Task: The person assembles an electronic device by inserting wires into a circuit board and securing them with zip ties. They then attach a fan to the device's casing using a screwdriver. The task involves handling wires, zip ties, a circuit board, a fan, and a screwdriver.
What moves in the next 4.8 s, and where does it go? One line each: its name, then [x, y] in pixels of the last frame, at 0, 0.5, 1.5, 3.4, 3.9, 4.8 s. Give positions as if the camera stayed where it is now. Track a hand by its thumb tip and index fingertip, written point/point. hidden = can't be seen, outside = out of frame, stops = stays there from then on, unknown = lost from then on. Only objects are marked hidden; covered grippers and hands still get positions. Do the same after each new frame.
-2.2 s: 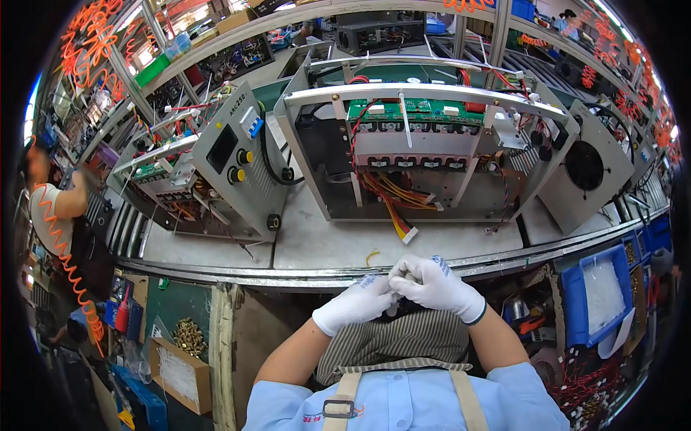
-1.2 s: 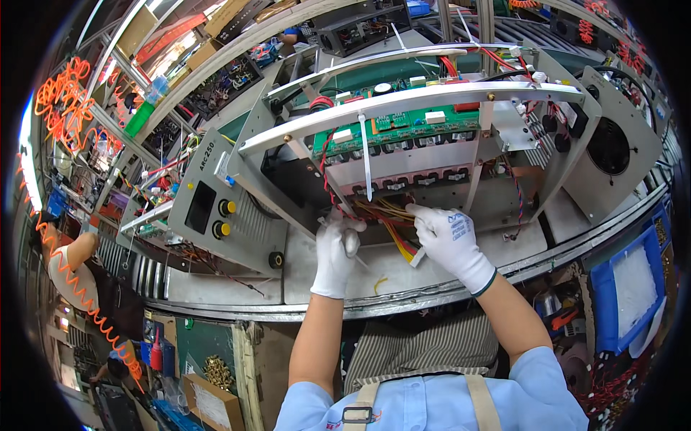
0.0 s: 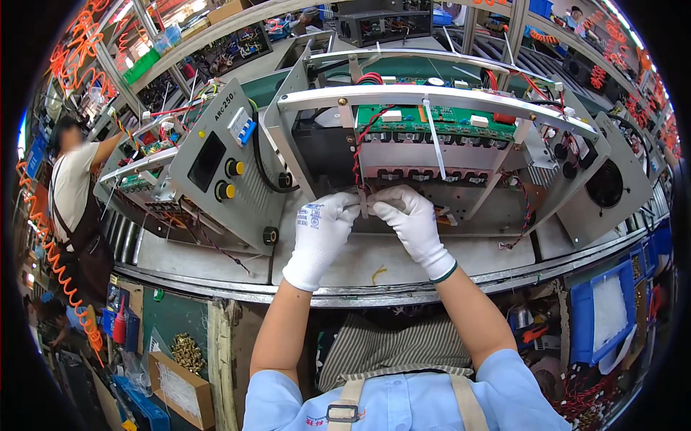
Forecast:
yellow and red wire harness with white connector: [419, 208] [419, 208] [419, 208] [412, 200] [409, 187] [388, 192]
left hand: [353, 208]/[352, 199] [351, 210]/[350, 201] [348, 198]/[338, 193] [385, 220]/[386, 209] [385, 226]/[383, 218] [369, 226]/[373, 219]
right hand: [377, 206]/[375, 199] [369, 209]/[371, 203] [364, 241]/[360, 234] [433, 215]/[428, 183] [444, 210]/[443, 203] [403, 196]/[406, 192]

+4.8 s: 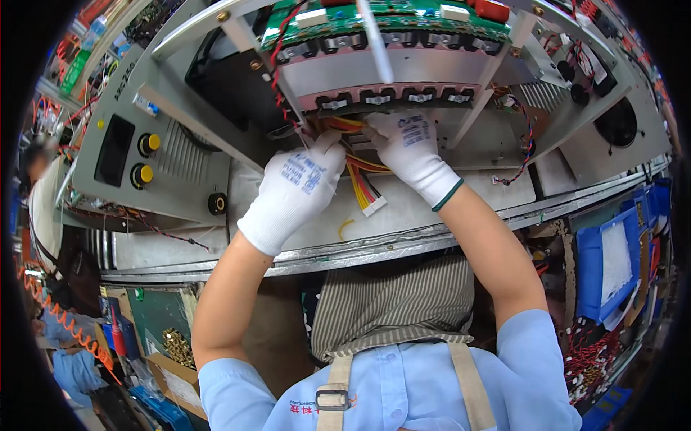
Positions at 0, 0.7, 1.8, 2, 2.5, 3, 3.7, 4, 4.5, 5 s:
yellow and red wire harness with white connector: [348, 125] [349, 123] [338, 130] [373, 151] [384, 176] [386, 159] [349, 128] stops
yellow and red wire harness with white connector: [362, 185] [362, 185] [362, 185] [362, 185] [358, 197] [372, 168] [331, 189] stops
left hand: [328, 170]/[331, 160] [338, 166]/[338, 159] [346, 167]/[344, 163] [342, 213]/[343, 197] [356, 184]/[355, 183] [384, 170]/[390, 150] [335, 171]/[340, 151] [327, 169]/[328, 157] [337, 160]/[333, 149] [338, 157]/[330, 154]
right hand: [368, 127]/[372, 121] [363, 124]/[363, 112] [362, 124]/[359, 112] [402, 161]/[396, 139] [424, 186]/[398, 163] [414, 190]/[415, 176] [367, 133]/[368, 124] [361, 133]/[363, 124] stops

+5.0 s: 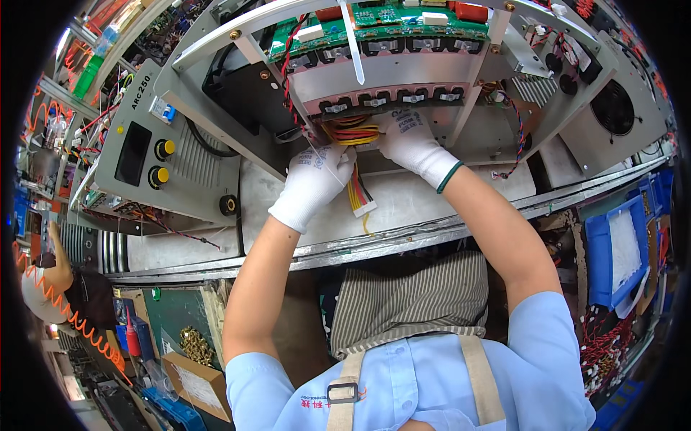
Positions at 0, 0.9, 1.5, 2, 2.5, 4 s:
yellow and red wire harness with white connector: [355, 133] [344, 136] [356, 136] [357, 154] [344, 103] [327, 129]
yellow and red wire harness with white connector: [356, 190] [356, 190] [356, 190] [356, 190] [356, 190] [328, 184]
left hand: [348, 157]/[340, 155] [339, 161]/[337, 148] [349, 161]/[347, 149] [359, 175]/[353, 176] [356, 183]/[345, 177] [315, 204]/[306, 196]
right hand: [372, 137]/[367, 128] [360, 142]/[356, 135] [375, 139]/[366, 130] [376, 147]/[370, 129] [367, 93]/[369, 86] [348, 203]/[356, 188]

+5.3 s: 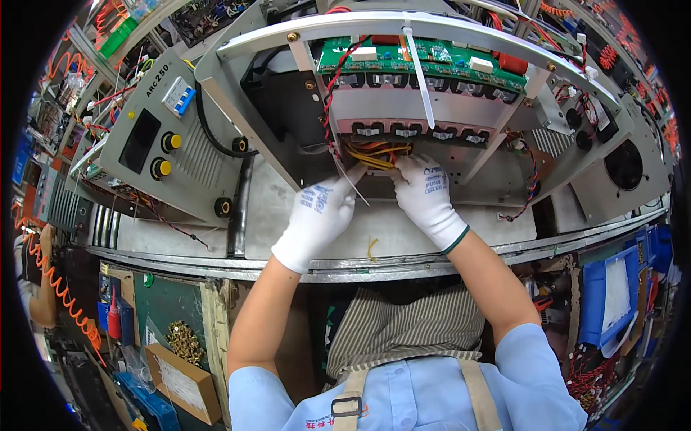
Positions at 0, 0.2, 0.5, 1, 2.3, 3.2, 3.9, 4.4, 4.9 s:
yellow and red wire harness with white connector: [376, 163] [375, 162] [376, 164] [375, 159] hidden [399, 154] [399, 154] [388, 156] [381, 159]
white zip tie: hidden hidden hidden hidden hidden [402, 217] [371, 178] [366, 180] [371, 197]
left hand: [349, 196]/[363, 168] [359, 196]/[370, 173] [364, 195]/[372, 173] [365, 189]/[371, 170] [387, 168]/[378, 152] [388, 220]/[385, 208] [380, 208]/[375, 193] [382, 178]/[380, 163] [375, 165]/[375, 166]
right hand: [397, 173]/[398, 168] [399, 173]/[399, 168] [400, 172]/[403, 169] [399, 165]/[399, 155] [399, 148]/[397, 148] [429, 201]/[422, 190] [415, 162]/[414, 144] [413, 156]/[400, 144] [386, 143]/[383, 141]

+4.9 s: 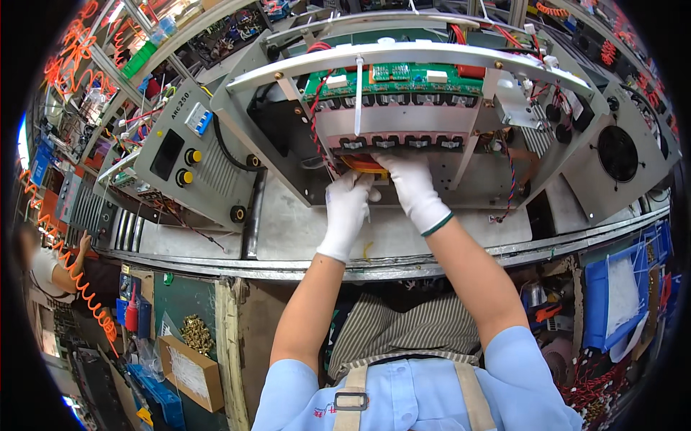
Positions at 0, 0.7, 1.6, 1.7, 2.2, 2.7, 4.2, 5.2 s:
yellow and red wire harness with white connector: [365, 162] hidden hidden [381, 160] [385, 161] [391, 160] [388, 155] [388, 155]
yellow and red wire harness with white connector: [367, 169] hidden hidden [378, 165] [387, 167] [395, 169] [393, 164] [393, 164]
white zip tie: [365, 205] [378, 166] [376, 173] [371, 170] hidden hidden [389, 182] [389, 182]
left hand: [367, 176]/[369, 177] [374, 175]/[374, 170] [377, 184]/[372, 175] [371, 177]/[361, 169] [365, 153]/[364, 170] [372, 161]/[371, 167] [363, 270]/[354, 240] [365, 256]/[359, 246]
right hand: [377, 156]/[375, 154] [385, 172]/[383, 164] [385, 182]/[383, 176] [381, 193]/[379, 187] [383, 171]/[377, 172] [405, 188]/[409, 167] [622, 290]/[620, 286] [535, 217]/[550, 197]

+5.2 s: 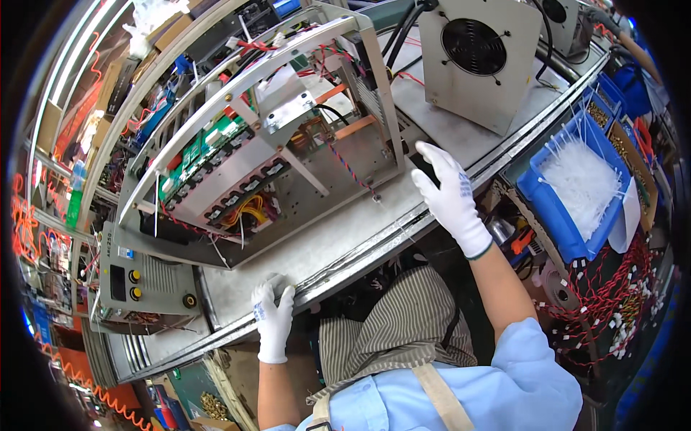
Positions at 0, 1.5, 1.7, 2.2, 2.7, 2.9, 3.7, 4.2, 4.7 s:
gray ARC 250 welder chassis: [130, 289] [130, 289] [130, 289] [130, 303] [134, 299] [136, 296] [131, 303] [143, 280] [131, 282]
gray open welder chassis with green circuit board: [254, 159] [284, 144] [283, 133] [296, 119] [291, 112] [297, 113] [302, 113] [292, 140] [286, 134]
left hand: [287, 290]/[279, 284] [273, 300]/[258, 283] [207, 318]/[185, 311] [157, 285]/[129, 302] [198, 290]/[167, 298] [176, 305]/[154, 313] [149, 276]/[152, 268] [142, 262]/[152, 252] [147, 279]/[153, 272]
right hand: [416, 174]/[424, 145] [412, 135]/[427, 107] [411, 109]/[418, 103] [419, 106]/[425, 95] [414, 104]/[420, 92] [423, 103]/[428, 93] [424, 98]/[425, 96] [400, 118]/[406, 112] [389, 161]/[397, 157]

